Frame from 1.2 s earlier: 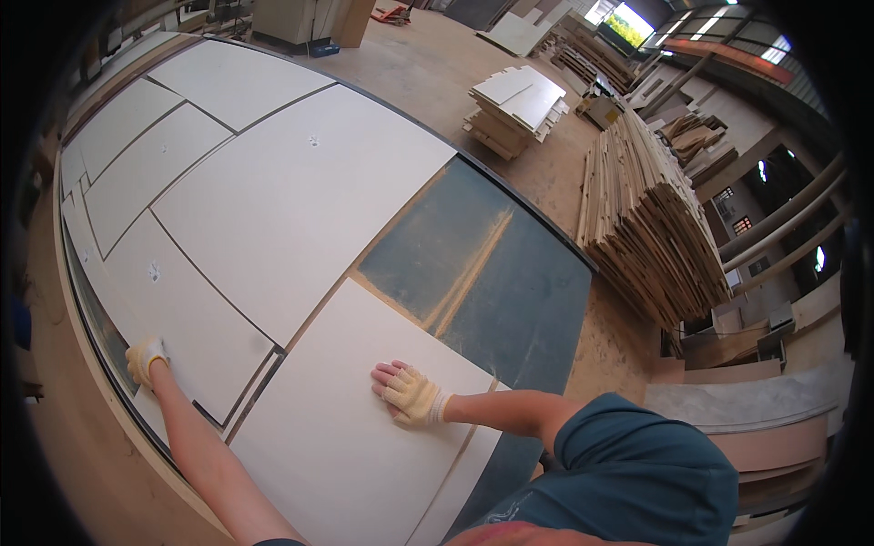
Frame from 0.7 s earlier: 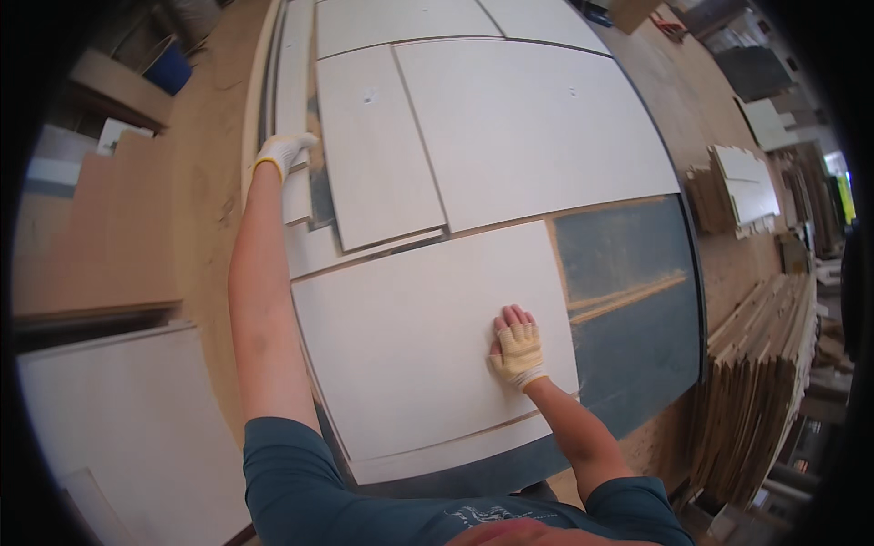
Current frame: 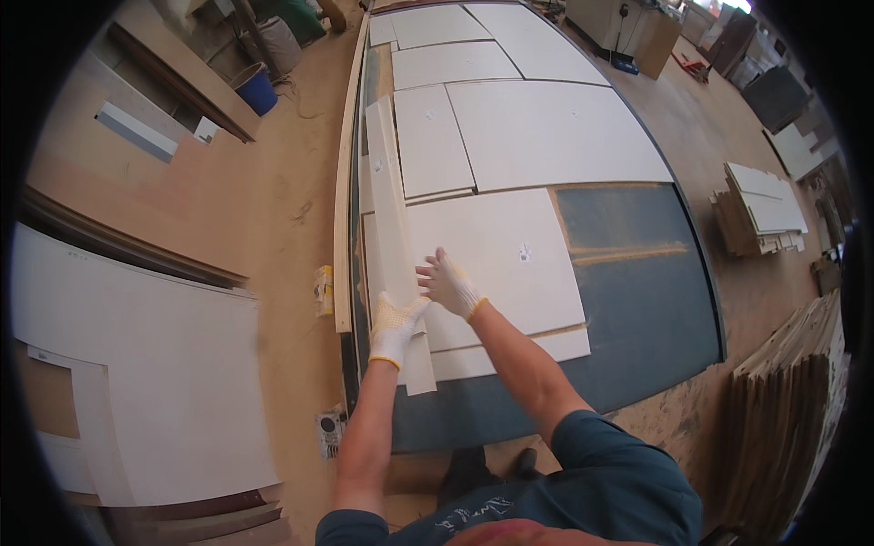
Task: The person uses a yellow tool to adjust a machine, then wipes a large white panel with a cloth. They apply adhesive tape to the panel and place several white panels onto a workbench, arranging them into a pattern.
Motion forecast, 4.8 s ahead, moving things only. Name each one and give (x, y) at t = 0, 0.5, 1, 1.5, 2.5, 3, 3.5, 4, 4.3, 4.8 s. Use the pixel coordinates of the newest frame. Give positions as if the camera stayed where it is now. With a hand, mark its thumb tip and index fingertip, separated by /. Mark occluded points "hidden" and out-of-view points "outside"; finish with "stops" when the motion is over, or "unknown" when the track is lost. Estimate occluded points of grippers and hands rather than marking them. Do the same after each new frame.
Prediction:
shorter narrow white strip: (388, 212) (567, 312) (730, 387) (773, 288) (785, 180) (767, 196) stops
longer narrow white strip: (395, 235) (582, 325) (729, 396) (772, 304) (794, 218) (776, 207) (767, 206) (766, 203) (767, 202) (780, 194)
left hand: (426, 302)/(407, 292) (579, 406)/(553, 381) (713, 368)/(710, 372) (765, 286)/(763, 291) (781, 199)/(775, 187) (761, 205)/(756, 198) (758, 200)/(754, 193) (731, 208)/(727, 214) (731, 204)/(724, 212) (770, 207)/(767, 208)
right hand: (438, 250)/(422, 258) (562, 371)/(550, 346) (713, 448)/(718, 420) (761, 363)/(764, 356) (786, 242)/(784, 243) (765, 214)/(763, 217) (755, 216)/(752, 223) (755, 211)/(753, 216) (754, 206)/(751, 209) (759, 211)/(755, 216)

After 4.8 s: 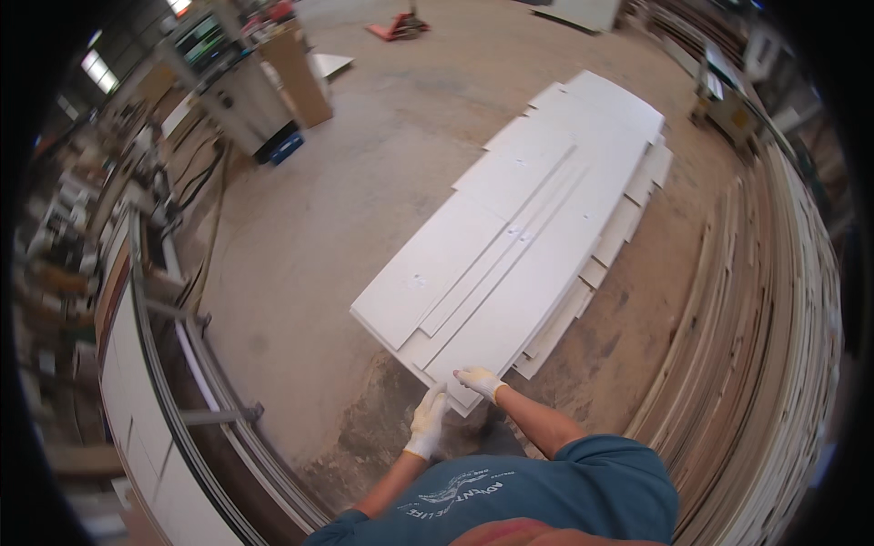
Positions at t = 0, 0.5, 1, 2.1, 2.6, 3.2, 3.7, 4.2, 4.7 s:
large wide white panel: (193, 509) (193, 509) (193, 509) (192, 514) (196, 511) (210, 512) (186, 493) (190, 515) (190, 515)
left hand: (445, 394)/(447, 385) (306, 488)/(315, 488) (269, 511)/(273, 509) (230, 533)/(229, 538) (241, 541)/(238, 544) (219, 527)/(218, 530) (184, 456)/(185, 459) (184, 444)/(190, 459) (190, 452)/(197, 461)
right hand: (449, 372)/(449, 382) (321, 463)/(330, 475) (275, 395)/(281, 396) (206, 488)/(204, 484) (203, 477)/(203, 478) (187, 446)/(186, 441) (182, 440)/(183, 438) (160, 358)/(163, 358) (144, 320)/(145, 319)

